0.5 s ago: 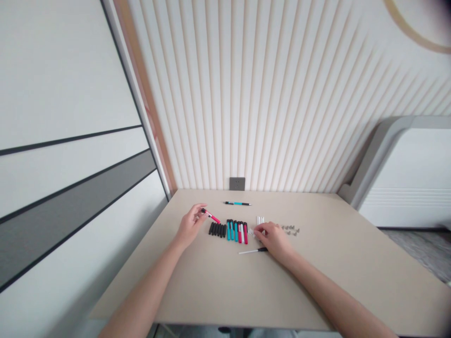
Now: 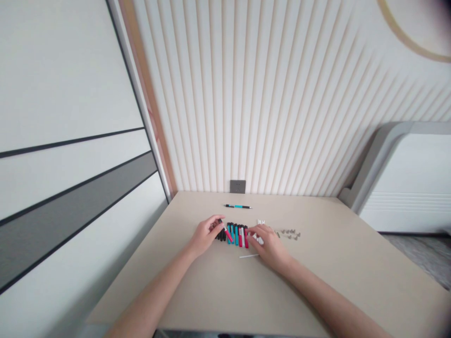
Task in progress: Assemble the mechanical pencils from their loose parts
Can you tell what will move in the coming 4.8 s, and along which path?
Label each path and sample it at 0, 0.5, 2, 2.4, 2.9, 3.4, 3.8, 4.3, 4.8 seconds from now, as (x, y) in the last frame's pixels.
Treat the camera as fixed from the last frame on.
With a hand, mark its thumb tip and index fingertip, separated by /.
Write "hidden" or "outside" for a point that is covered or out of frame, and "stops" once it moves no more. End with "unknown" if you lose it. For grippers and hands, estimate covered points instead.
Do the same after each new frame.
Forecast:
red pencil barrel: (228, 233) (237, 226) (236, 229) (228, 231) (225, 231) (222, 238) stops
left hand: (223, 224)/(226, 219) (226, 232)/(227, 218) (226, 242)/(231, 230) (227, 242)/(230, 232) (222, 241)/(227, 231) stops
right hand: (250, 237)/(246, 234) (239, 230)/(236, 220) (234, 232)/(230, 229) (229, 233)/(225, 228) (227, 234)/(226, 233) (222, 239)/(224, 242) (226, 249)/(226, 251) (226, 250)/(225, 248) (232, 248)/(230, 251)

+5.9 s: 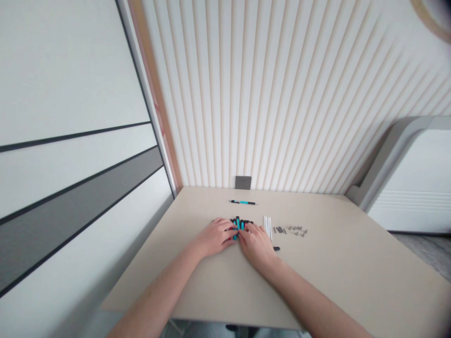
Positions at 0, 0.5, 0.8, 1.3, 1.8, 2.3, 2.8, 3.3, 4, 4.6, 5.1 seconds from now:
white inner lead tube: (251, 252) (251, 252) (251, 252) (251, 252) (251, 252) (251, 252) (251, 252) (254, 241) (250, 236) (262, 228) (274, 225)
black pencil grip: (276, 249) (276, 249) (276, 249) (276, 249) (276, 249) (276, 249) (274, 248) (272, 248) (276, 241) (280, 237) (284, 236)
left hand: (237, 243)/(241, 235) (238, 240)/(239, 235) (238, 241)/(241, 235) (237, 241)/(239, 235) (237, 242)/(239, 234) (215, 237)/(218, 216) (214, 231)/(218, 221) (238, 240)/(241, 231) (236, 231)/(235, 235) (236, 230)/(240, 226) (237, 233)/(239, 234)
right hand: (241, 233)/(241, 238) (239, 236)/(239, 239) (240, 241)/(240, 240) (243, 239)/(241, 241) (243, 236)/(242, 237) (270, 247)/(267, 247) (268, 250)/(262, 249) (265, 246)/(262, 247) (273, 239)/(265, 239) (273, 235)/(272, 241) (279, 234)/(283, 243)

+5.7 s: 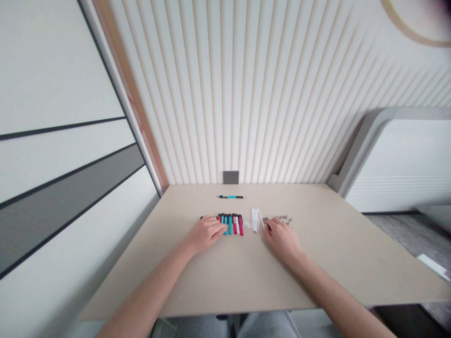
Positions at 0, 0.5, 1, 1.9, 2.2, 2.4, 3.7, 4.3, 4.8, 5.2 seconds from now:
black pencil grip: (269, 227) (270, 225) (270, 223) (280, 210) (284, 209) (279, 212) (226, 242) (192, 220) (196, 224) (196, 224)
teal pencil barrel: (230, 197) (230, 197) (230, 197) (230, 197) (230, 197) (230, 197) (230, 197) (230, 197) (232, 193) (239, 212)
black pencil grip: (240, 197) (240, 197) (240, 197) (240, 197) (240, 197) (240, 197) (240, 197) (240, 197) (242, 195) (253, 214)
left hand: (225, 230)/(227, 232) (225, 230)/(227, 232) (225, 230)/(227, 231) (205, 213)/(210, 210) (208, 215)/(212, 212) (207, 215)/(210, 210) (230, 247)/(232, 251) (196, 222)/(196, 219) (199, 224)/(199, 223) (216, 220)/(217, 211)
right hand: (268, 226)/(266, 229) (268, 224)/(263, 220) (271, 224)/(264, 222) (281, 211)/(278, 207) (284, 211)/(281, 209) (280, 213)/(277, 211) (230, 239)/(228, 242) (238, 200)/(240, 201) (244, 194)/(241, 196) (257, 217)/(250, 216)

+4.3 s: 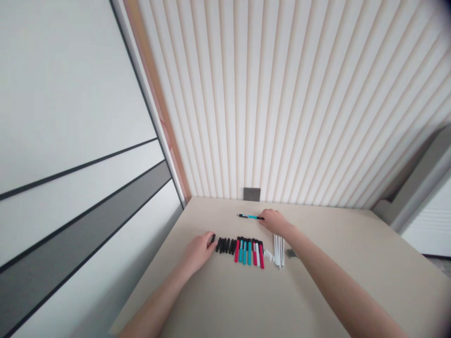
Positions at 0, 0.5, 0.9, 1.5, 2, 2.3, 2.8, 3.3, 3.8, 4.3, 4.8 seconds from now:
teal pencil barrel: (250, 217) (253, 213) (261, 241) (260, 260) (261, 263) (262, 263) (259, 263) (261, 267) (265, 268) (265, 274) (263, 273)
black pencil grip: (261, 218) (264, 216) (277, 246) (277, 266) (279, 266) (279, 265) (276, 264) (281, 271) stops
left hand: (215, 242)/(216, 238) (218, 246)/(219, 244) (235, 247)/(237, 235) (244, 257)/(245, 253) (245, 262)/(247, 258) (244, 262)/(245, 264) (242, 260)/(245, 259) (245, 263)/(249, 264) (248, 269)/(253, 264) (250, 273)/(253, 269) (248, 268)/(245, 279)
right hand: (260, 221)/(261, 221) (266, 216)/(263, 216) (281, 251)/(274, 247) (283, 268)/(274, 265) (285, 263)/(282, 277) (286, 265)/(282, 272) (281, 270)/(279, 260) (279, 274)/(277, 271) (279, 274)/(278, 270) (278, 275)/(281, 287) (276, 277)/(271, 268)

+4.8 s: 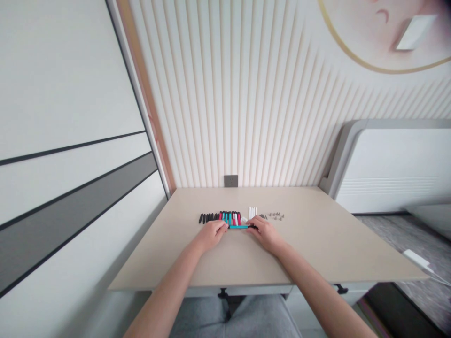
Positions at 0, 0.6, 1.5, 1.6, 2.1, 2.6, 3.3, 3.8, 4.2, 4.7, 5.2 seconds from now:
teal pencil barrel: (238, 227) (237, 227) (236, 226) (236, 227) (232, 222) (229, 223) (242, 229) (250, 218) (247, 217) (233, 216) (229, 216)
left hand: (227, 225)/(226, 235) (226, 224)/(225, 233) (227, 225)/(229, 226) (229, 227)/(232, 226) (225, 222)/(227, 220) (224, 218)/(226, 219) (232, 228)/(236, 229) (219, 223)/(220, 214) (232, 229)/(237, 211) (230, 227)/(232, 214) (229, 228)/(232, 213)
right hand: (248, 229)/(245, 225) (249, 231)/(245, 229) (246, 237)/(243, 232) (245, 237)/(244, 234) (248, 230)/(252, 235) (251, 226)/(248, 227) (245, 231)/(243, 229) (252, 224)/(250, 219) (248, 223)/(244, 219) (233, 218)/(232, 217) (229, 219)/(230, 221)

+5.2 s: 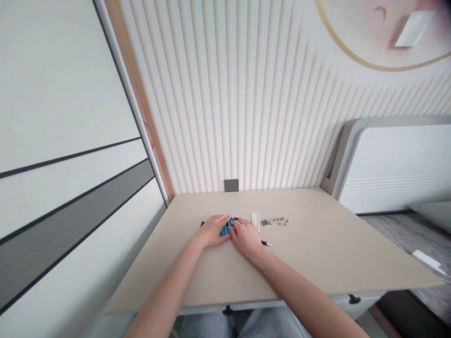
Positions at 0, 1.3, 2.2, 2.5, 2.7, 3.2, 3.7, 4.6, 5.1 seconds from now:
white inner lead tube: hidden (247, 235) (248, 236) (248, 236) (249, 238) (250, 240) (254, 239) (267, 222) (262, 221)
left hand: (232, 236)/(234, 220) (237, 236)/(241, 234) (237, 237)/(240, 239) (238, 238)/(240, 240) (239, 240)/(242, 241) (241, 242)/(244, 243) (242, 241)/(245, 242) (240, 240)/(245, 232) (240, 240)/(244, 233)
right hand: (232, 227)/(233, 229) (266, 241)/(262, 242) (268, 238)/(268, 243) (281, 231)/(283, 239) (277, 227)/(279, 232) (277, 229)/(274, 229) (264, 242)/(261, 246) (271, 228)/(270, 234) (263, 230)/(268, 237)

